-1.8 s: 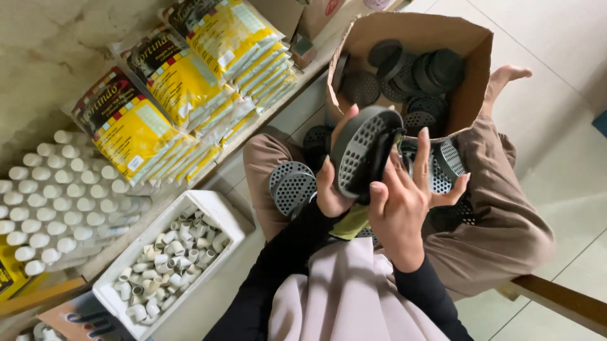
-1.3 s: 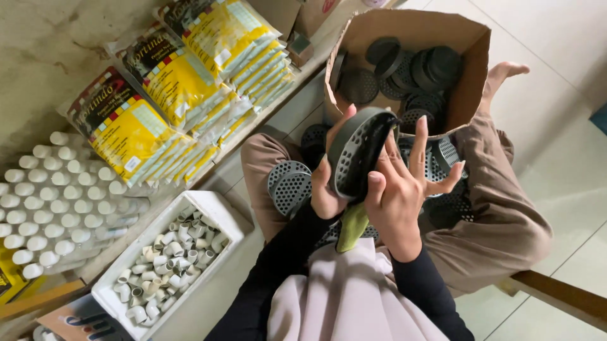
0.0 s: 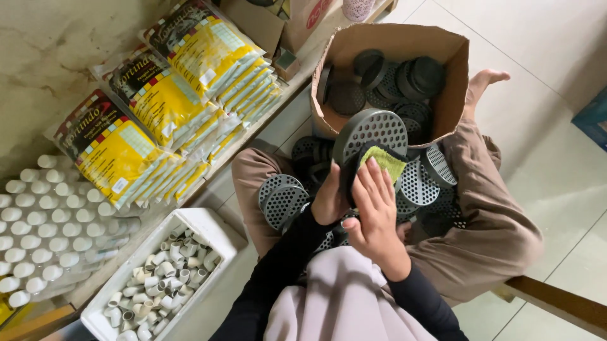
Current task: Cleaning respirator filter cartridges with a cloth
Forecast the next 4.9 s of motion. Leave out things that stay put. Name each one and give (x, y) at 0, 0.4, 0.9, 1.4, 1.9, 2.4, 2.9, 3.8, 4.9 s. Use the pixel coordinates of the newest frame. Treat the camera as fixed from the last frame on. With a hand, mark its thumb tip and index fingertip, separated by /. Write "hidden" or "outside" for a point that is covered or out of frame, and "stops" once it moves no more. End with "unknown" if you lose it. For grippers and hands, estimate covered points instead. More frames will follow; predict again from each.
green and black cloth: (376, 165) (378, 166) (368, 158) (399, 217) (396, 255) (398, 257) (423, 241) (458, 202) (396, 189)
gray perforated round filter: (372, 142) (365, 152) (357, 166) (360, 170) (393, 197) (394, 219) (409, 212) stops
gray perforated round filter: (410, 129) (410, 129) (410, 129) (410, 129) (410, 129) (410, 129) (410, 129) (418, 122) (405, 160)
left hand: (347, 183)/(370, 184) (357, 181)/(374, 161) (320, 210)/(331, 192) (305, 187)/(330, 158) (383, 192)/(378, 177) (378, 199)/(375, 185) (381, 133)/(377, 121) (412, 130)/(422, 121) (393, 191)/(398, 169)
right hand: (347, 230)/(352, 172) (371, 213)/(379, 153) (357, 197)/(364, 141) (420, 197)/(419, 187) (409, 224)/(414, 212) (417, 235)/(426, 228) (449, 250)/(447, 243) (468, 213)/(504, 190) (384, 199)/(373, 201)

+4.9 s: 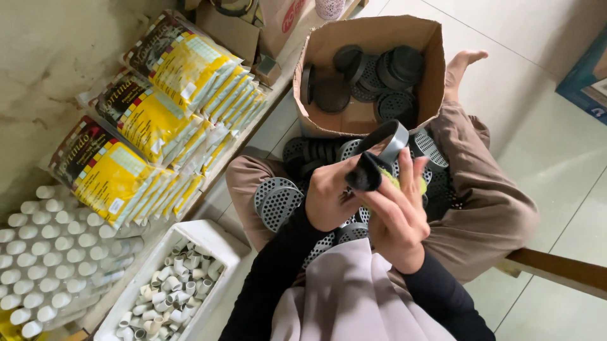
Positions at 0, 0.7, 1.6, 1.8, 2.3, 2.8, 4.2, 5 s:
green and black cloth: (377, 176) (386, 156) (375, 141) (348, 151) (317, 174) (341, 181) (366, 180) (330, 176)
gray perforated round filter: (382, 147) (367, 176) (337, 145) (334, 135) (356, 160) (341, 155) (352, 155) (323, 174)
left hand: (376, 179)/(377, 157) (374, 184)/(374, 167) (342, 172)/(336, 157) (330, 165)/(340, 154) (320, 173)/(349, 170) (332, 174)/(347, 165) (305, 190)/(308, 150) (294, 176)/(318, 131)
right hand: (366, 187)/(356, 191) (399, 159)/(383, 142) (368, 171)/(387, 136) (341, 200)/(342, 165) (331, 241)/(305, 188) (332, 212)/(343, 167) (380, 132)/(373, 122) (327, 188)/(327, 152)

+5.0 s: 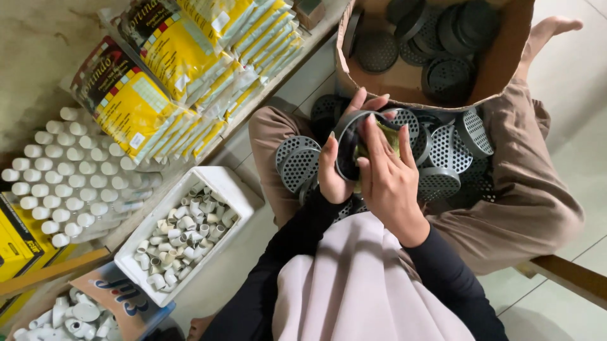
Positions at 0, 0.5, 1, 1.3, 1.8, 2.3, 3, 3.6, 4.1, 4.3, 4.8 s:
green and black cloth: (368, 147) (364, 163) (370, 158) (370, 166) (371, 199) (448, 220) (383, 222) (428, 201) (420, 173) (426, 164) (434, 166)
gray perforated round filter: (362, 144) (365, 150) (372, 150) (362, 144) (376, 164) (439, 198) (342, 185) (346, 199) stops
left hand: (328, 140)/(362, 92) (333, 153)/(366, 93) (342, 145)/(379, 96) (337, 138)/(366, 95) (348, 156)/(379, 108) (395, 200)/(404, 178) (334, 178)/(332, 166) (386, 101)/(383, 90) (381, 76)/(380, 85) (379, 82)/(379, 89) (387, 74)/(386, 80)
right hand: (361, 159)/(370, 119) (379, 160)/(402, 121) (379, 169)/(407, 132) (368, 178)/(379, 150) (356, 201)/(387, 210) (518, 211)/(498, 204) (366, 204)/(360, 187) (457, 211)/(472, 190) (433, 173)/(436, 166) (433, 163)/(440, 160) (455, 155)/(459, 153)

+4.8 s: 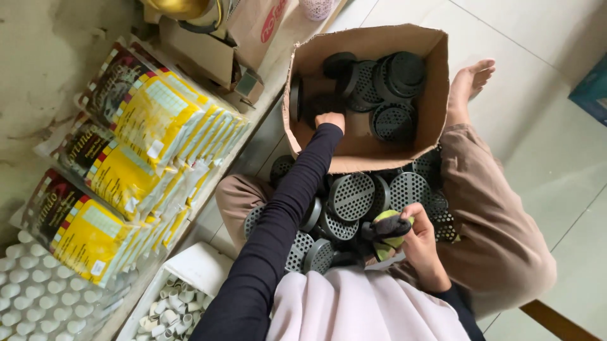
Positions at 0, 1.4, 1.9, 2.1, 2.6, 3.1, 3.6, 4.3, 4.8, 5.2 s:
green and black cloth: (387, 234) (346, 263) (336, 247) (358, 249) (355, 283) (322, 268) (313, 274) (305, 269) (303, 294) (301, 305)
gray perforated round filter: (324, 108) (330, 302) (335, 230) (359, 223) (328, 256) (300, 248) (304, 251) (312, 250) (304, 242) (292, 246)
left hand: (337, 121)/(338, 126) (334, 296)/(325, 294) (298, 285)/(316, 268) (311, 254)/(301, 235) (306, 251)/(295, 204) (252, 260)/(281, 185) (266, 271)/(288, 189) (270, 267)/(298, 191) (255, 249)/(285, 184) (239, 266)/(269, 190)
right hand: (402, 223)/(407, 217) (373, 284)/(353, 258) (347, 226)/(340, 207) (394, 224)/(390, 203) (363, 275)/(372, 265) (340, 267)/(319, 266) (317, 257)/(316, 239) (303, 286)/(298, 258) (306, 313)/(287, 288) (314, 300)/(299, 275)

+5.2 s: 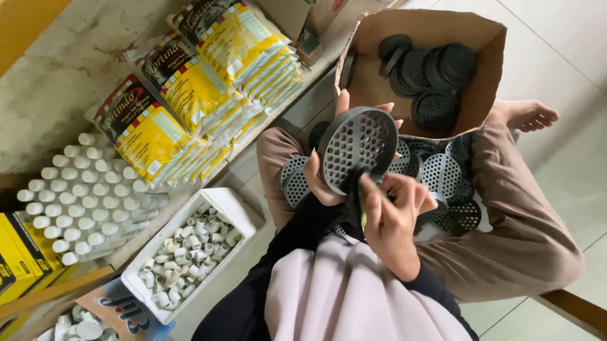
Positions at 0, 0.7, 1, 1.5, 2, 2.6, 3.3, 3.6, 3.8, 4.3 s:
green and black cloth: (358, 201) (352, 199) (357, 224) (375, 227) (478, 245) (476, 224) (448, 150) (415, 179) (418, 171) (421, 172)
gray perforated round filter: (358, 151) (355, 164) (343, 179) (341, 222) (351, 224) stops
small gray perforated filter: (393, 62) hidden hidden hidden hidden (391, 65) (425, 158) (422, 179) (420, 173) (416, 187)
left hand: (313, 152)/(349, 96) (312, 167)/(355, 119) (344, 188)/(341, 154) (344, 224)/(350, 203) (399, 105)/(398, 96) (387, 77)/(379, 78) (401, 157)/(438, 144) (395, 164)/(428, 167) (392, 164)/(408, 161) (387, 169)/(406, 171)
right hand: (373, 195)/(361, 175) (362, 198)/(351, 194) (372, 205)/(367, 203) (389, 225)/(384, 216) (561, 220)/(571, 205) (536, 242)/(560, 245) (472, 152)/(450, 135) (453, 179)/(455, 158) (450, 172)/(449, 152) (446, 183)/(448, 169)

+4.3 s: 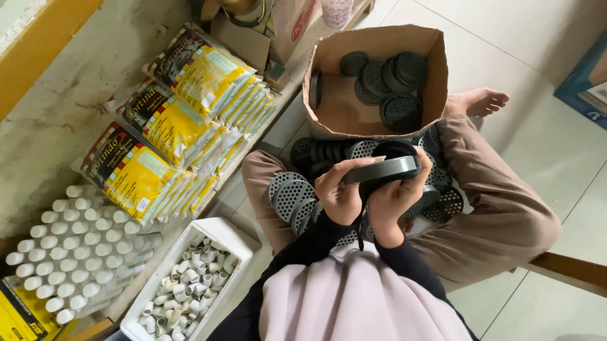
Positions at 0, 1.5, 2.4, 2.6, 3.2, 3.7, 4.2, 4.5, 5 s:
green and black cloth: (389, 161) (371, 166) (359, 200) (353, 208) (396, 212) (406, 234) (429, 207) (436, 195) (441, 168)
small gray perforated filter: (381, 170) (363, 174) (348, 172) (337, 172) (336, 190) (351, 189) (357, 183) stops
gray perforated round filter: (367, 91) (367, 91) (367, 91) (367, 91) (367, 91) (367, 91) (367, 91) (375, 93) (382, 90)
left hand: (354, 161)/(371, 159) (356, 181)/(365, 156) (353, 184)/(351, 147) (351, 180)/(332, 154) (324, 186)/(318, 167) (341, 190)/(328, 182) (372, 119)/(370, 112) (375, 94)/(375, 92) (384, 98)/(374, 92)
right hand: (413, 167)/(411, 153) (392, 166)/(377, 133) (366, 187)/(351, 170) (365, 202)/(350, 196) (397, 209)/(393, 211) (409, 234)/(402, 236) (465, 199)/(444, 211) (466, 187)/(441, 187) (463, 177)/(446, 160)

